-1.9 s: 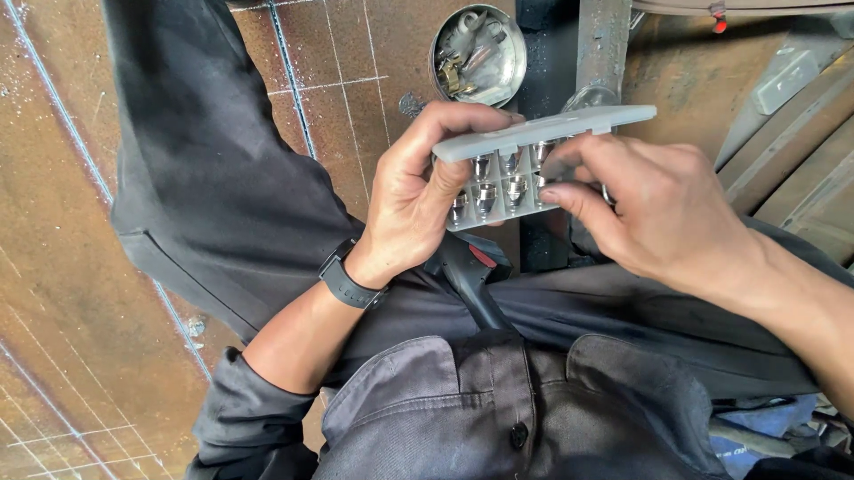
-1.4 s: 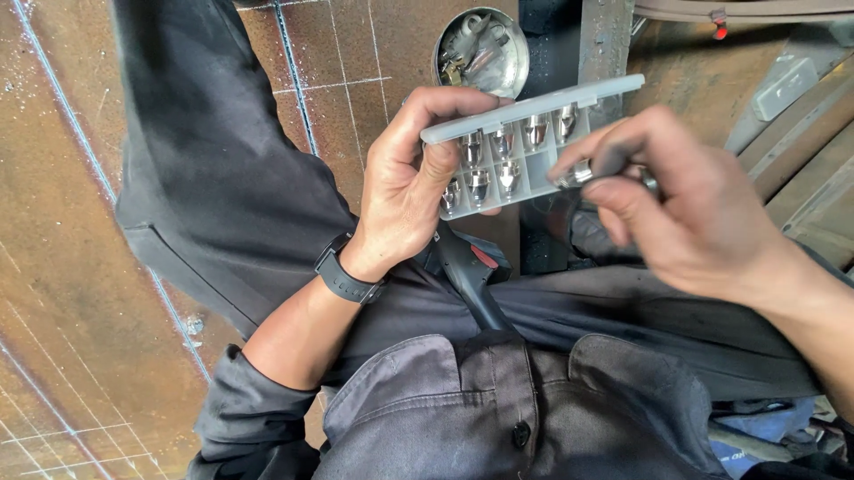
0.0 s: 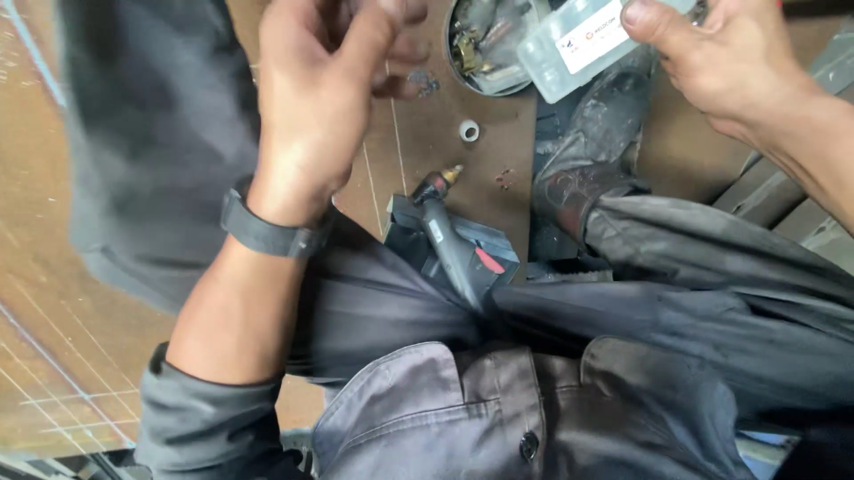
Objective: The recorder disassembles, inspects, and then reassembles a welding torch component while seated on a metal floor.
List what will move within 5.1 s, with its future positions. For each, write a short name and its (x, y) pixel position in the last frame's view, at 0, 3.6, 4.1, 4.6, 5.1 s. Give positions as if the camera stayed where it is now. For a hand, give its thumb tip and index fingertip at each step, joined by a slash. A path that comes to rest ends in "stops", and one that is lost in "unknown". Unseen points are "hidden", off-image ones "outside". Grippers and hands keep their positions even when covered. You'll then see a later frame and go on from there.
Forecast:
clear plastic compartment case: (594, 40) hidden (498, 39) (513, 37) (508, 31)
black torch with red trigger: (448, 243) (469, 237) (465, 229) stops
left hand: (412, 5)/(410, 6) (476, 177)/(455, 143) (475, 167)/(457, 132) (475, 174)/(458, 131) (471, 173)/(460, 139)
right hand: (637, 21)/(643, 36) (502, 57)/(504, 57) (528, 57)/(535, 54) (535, 61)/(536, 58) (520, 54)/(525, 37)

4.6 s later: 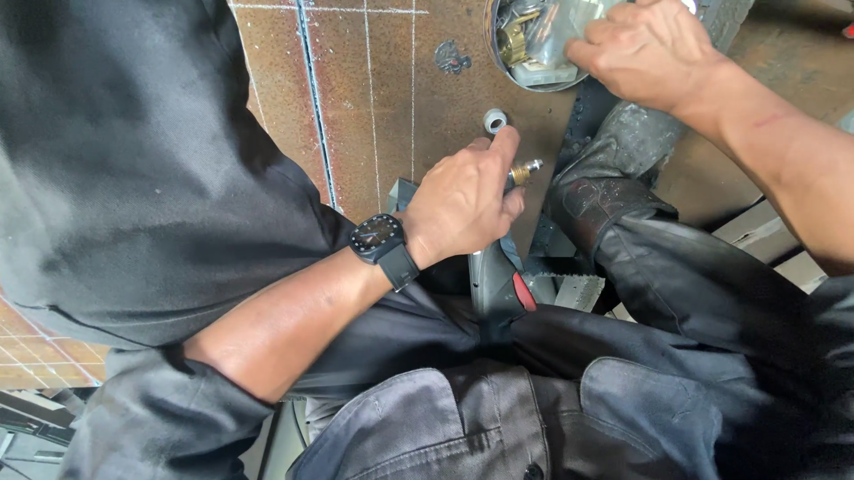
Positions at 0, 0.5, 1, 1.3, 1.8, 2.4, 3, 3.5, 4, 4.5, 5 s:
clear plastic compartment case: (576, 27) (574, 20) outside stops
black torch with red trigger: (492, 260) (492, 258) (509, 291) (515, 305) (509, 310) (507, 313) (509, 307) (507, 305) stops
silver torch nozzle: hidden (609, 28) (675, 107) (684, 205) (597, 224) (585, 214) (600, 210) (595, 195) (595, 210) (594, 207) (586, 210)
small flat metal wrench: hidden hidden (767, 106) (805, 242) hidden hidden hidden hidden hidden hidden hidden
left hand: (515, 197)/(504, 143) (513, 197)/(505, 154) (535, 226)/(530, 192) (544, 232)/(536, 192) (568, 245)/(558, 195) (567, 248)/(583, 178) (561, 236)/(581, 141) (560, 239)/(578, 140) (559, 237)/(581, 141) (555, 237)/(577, 146) (557, 235)/(574, 145)
right hand: (595, 60)/(597, 57) (582, 51)/(592, 31) (679, 129)/(656, 88) (669, 231)/(677, 181) (604, 231)/(608, 201) (579, 222)/(630, 207) (583, 234)/(619, 209) (595, 215)/(627, 193) (582, 233)/(598, 198) (580, 224)/(598, 193) (585, 228)/(585, 197)

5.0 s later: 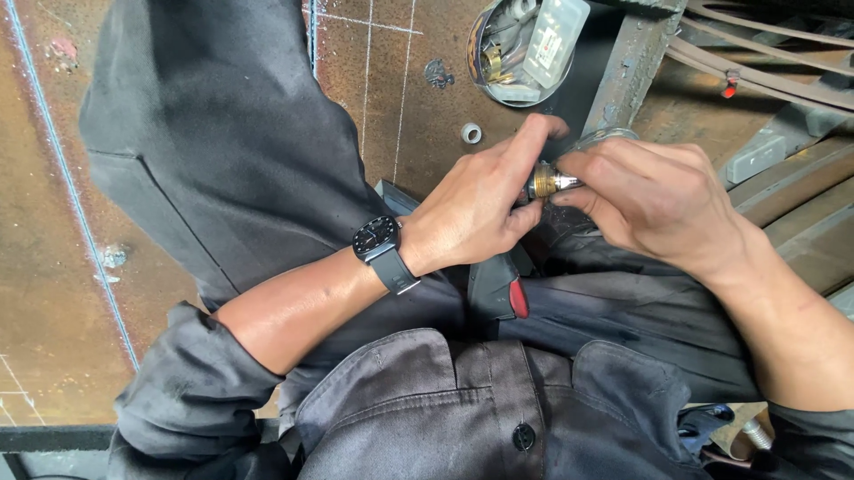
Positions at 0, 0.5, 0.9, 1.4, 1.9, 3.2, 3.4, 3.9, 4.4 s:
black torch with red trigger: (496, 267) (496, 270) (495, 272) (494, 273) (497, 276) (498, 275) (501, 282) (495, 300) (485, 304)
silver torch nozzle: (566, 181) (566, 186) (576, 186) (566, 189) (569, 185) (567, 201) (577, 213) (581, 241) (583, 254)
small flat metal wrench: hidden hidden hidden hidden hidden (606, 201) (600, 201) (600, 218) (576, 235)
left hand: (541, 208)/(559, 125) (538, 211)/(560, 131) (543, 214)/(564, 129) (543, 212)/(562, 123) (543, 212)/(563, 121) (591, 249)/(552, 204) (601, 252)/(561, 214) (587, 262)/(551, 230) (566, 264)/(573, 171)
right hand: (564, 199)/(567, 168) (570, 199)/(573, 172) (554, 208)/(576, 171) (575, 196)/(600, 178) (583, 197)/(604, 182) (749, 82)/(681, 129) (676, 108)/(619, 130) (623, 219)/(591, 201) (608, 215)/(576, 200)

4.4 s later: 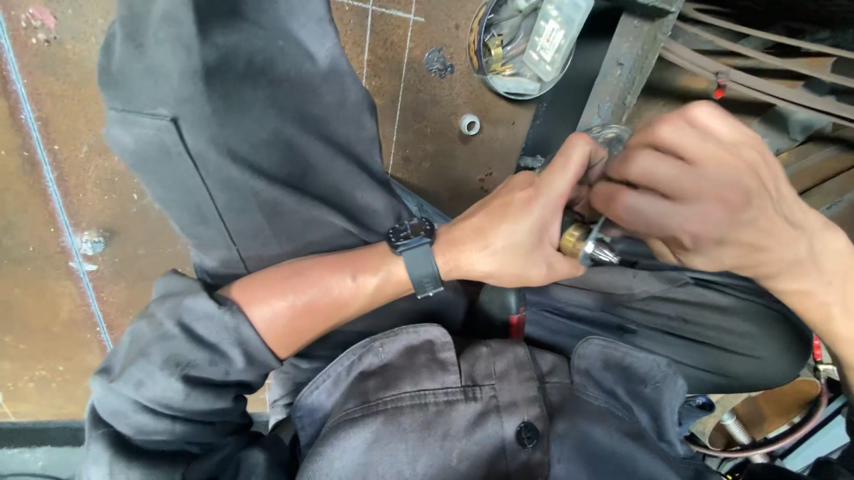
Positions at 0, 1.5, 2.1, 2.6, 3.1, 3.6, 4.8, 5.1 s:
black torch with red trigger: (500, 300) (495, 306) (506, 288) (493, 245) (515, 246) (523, 263) (520, 292) (516, 296)
silver torch nozzle: (602, 252) (597, 253) (577, 203) (515, 182) (554, 166) (597, 190) (630, 242) (636, 240)
white ceramic shield cup: (470, 124) (470, 124) (470, 124) (470, 124) (484, 147) (652, 189) (596, 234) (604, 235)
left hand: (583, 262)/(596, 168) (588, 249)/(584, 176) (561, 218)/(550, 179) (516, 223)/(501, 175) (534, 223)/(521, 151) (519, 156)/(537, 186) (553, 183)/(592, 173) (565, 191)/(598, 181)
right hand: (628, 213)/(598, 197) (532, 233)/(610, 209) (580, 40)/(592, 51) (533, 85)/(532, 77) (483, 155)/(491, 138) (658, 209)/(673, 168) (591, 236)/(617, 210) (606, 246)/(628, 214)

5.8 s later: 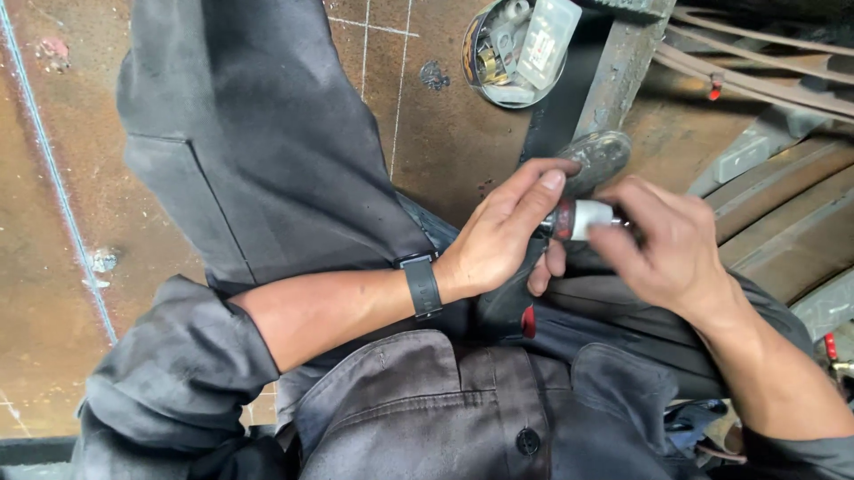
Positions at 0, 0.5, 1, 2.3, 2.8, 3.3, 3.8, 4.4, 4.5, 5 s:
black torch with red trigger: (514, 287) (513, 280) (509, 276) hidden hidden hidden (587, 260) (567, 266) (567, 266) (560, 267)
silver torch nozzle: (619, 221) (609, 215) (599, 210) hidden hidden hidden hidden hidden hidden hidden
white ceramic shield cup: (591, 220) (583, 213) (565, 212) hidden hidden hidden hidden hidden hidden hidden
left hand: (550, 177)/(580, 170) (541, 169)/(569, 172) (537, 172)/(566, 175) (552, 145)/(532, 128) unknown
right hand: (591, 233)/(602, 202) (583, 232)/(586, 193) (571, 208)/(570, 213) unknown

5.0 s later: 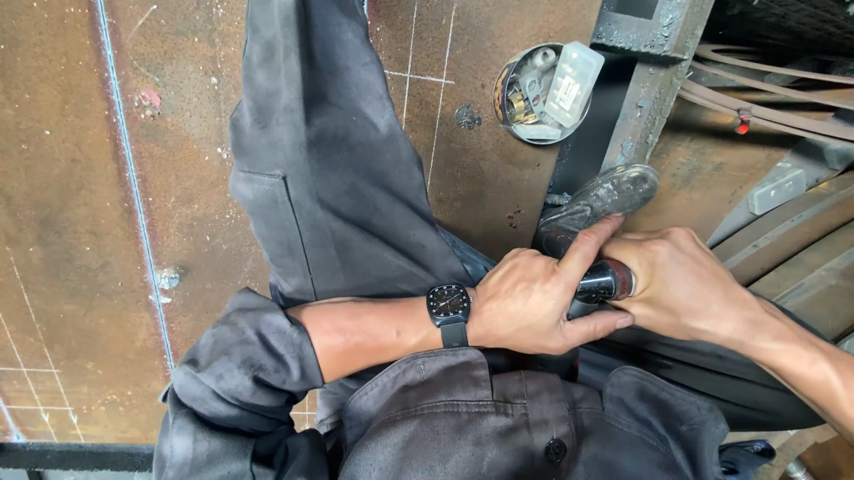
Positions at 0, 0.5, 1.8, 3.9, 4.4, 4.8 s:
black torch with red trigger: (584, 296) (585, 294) (612, 268) (853, 308) hidden hidden
left hand: (622, 323)/(609, 208) (624, 315)/(613, 198) (686, 215)/(667, 144) (738, 262)/(734, 191) (502, 37)/(516, 69) (518, 27)/(548, 56)
right hand: (597, 294)/(606, 267) (599, 269)/(612, 247) (552, 334)/(627, 289) (806, 346)/(829, 347) unknown

